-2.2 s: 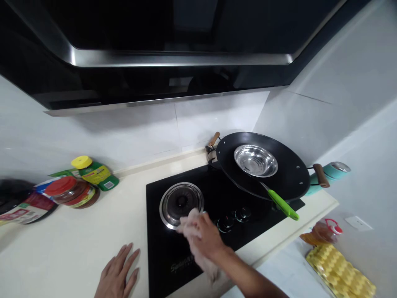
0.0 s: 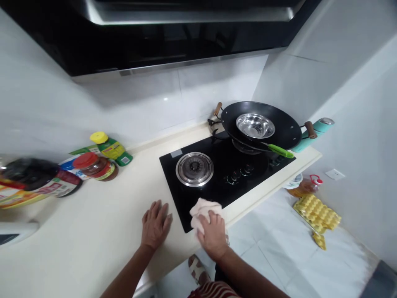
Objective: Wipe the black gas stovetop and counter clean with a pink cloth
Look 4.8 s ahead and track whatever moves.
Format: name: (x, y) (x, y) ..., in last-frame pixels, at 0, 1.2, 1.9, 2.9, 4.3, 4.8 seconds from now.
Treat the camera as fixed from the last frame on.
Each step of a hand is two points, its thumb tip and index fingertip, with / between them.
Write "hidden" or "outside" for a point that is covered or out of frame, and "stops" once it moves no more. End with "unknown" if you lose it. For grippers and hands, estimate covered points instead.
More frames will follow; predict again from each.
pink cloth: (205, 213) (190, 211) (193, 224) (184, 219) (187, 213) (181, 225)
left hand: (168, 217)/(167, 205) (164, 217)/(165, 210) (183, 215)/(182, 211) (159, 236)/(161, 221) unknown
right hand: (200, 231)/(199, 216) (186, 212)/(189, 194) (214, 211)/(208, 210) (207, 243)/(202, 237) (211, 212)/(216, 211) (209, 218)/(216, 218)

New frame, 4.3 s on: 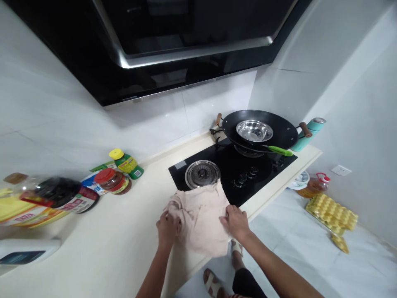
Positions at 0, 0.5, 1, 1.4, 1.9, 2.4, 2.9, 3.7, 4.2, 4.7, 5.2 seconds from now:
pink cloth: (200, 219) (196, 230) (198, 229) (201, 243) (195, 239) (197, 235) (197, 228) (212, 219) (214, 218) (214, 220) (221, 187)
right hand: (224, 216)/(228, 214) (222, 221)/(229, 222) (222, 221)/(224, 223) (224, 207)/(223, 211) (241, 216)/(244, 224) (218, 204)/(216, 197) (210, 220)/(207, 207) (227, 206)/(224, 197) (213, 196)/(211, 195) (212, 203)/(218, 198) (218, 197)/(218, 191)

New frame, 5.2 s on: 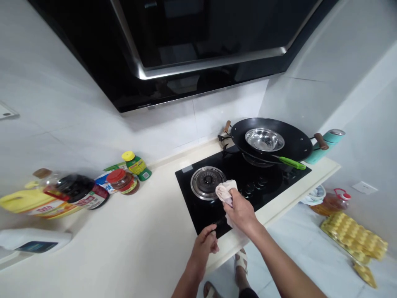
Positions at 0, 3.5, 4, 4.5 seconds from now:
pink cloth: (227, 195) (226, 169) (200, 161) (160, 202)
right hand: (223, 205)/(224, 199) (220, 166)/(225, 161) (193, 157)/(199, 152) (151, 206)/(148, 202)

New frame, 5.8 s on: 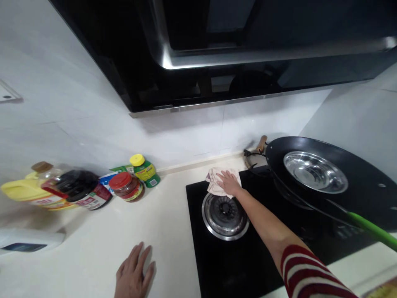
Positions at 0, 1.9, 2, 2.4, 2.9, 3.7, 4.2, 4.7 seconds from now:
pink cloth: (222, 182) (203, 236) (197, 226) (198, 185) (196, 202) (238, 240) (265, 204) (249, 251)
left hand: (148, 264)/(149, 248) (212, 246)/(211, 229) (207, 233)/(204, 218) (211, 189)/(205, 180) (205, 209)/(204, 197) (249, 237)/(255, 230) (281, 209)/(281, 199) (261, 260)/(265, 243)
right hand: (218, 181)/(217, 174) (323, 266)/(323, 266) (321, 266)/(321, 266) (319, 267)/(320, 266) (320, 267)/(321, 266) (320, 265)/(326, 262) (319, 264)/(327, 262) (322, 267)/(325, 263)

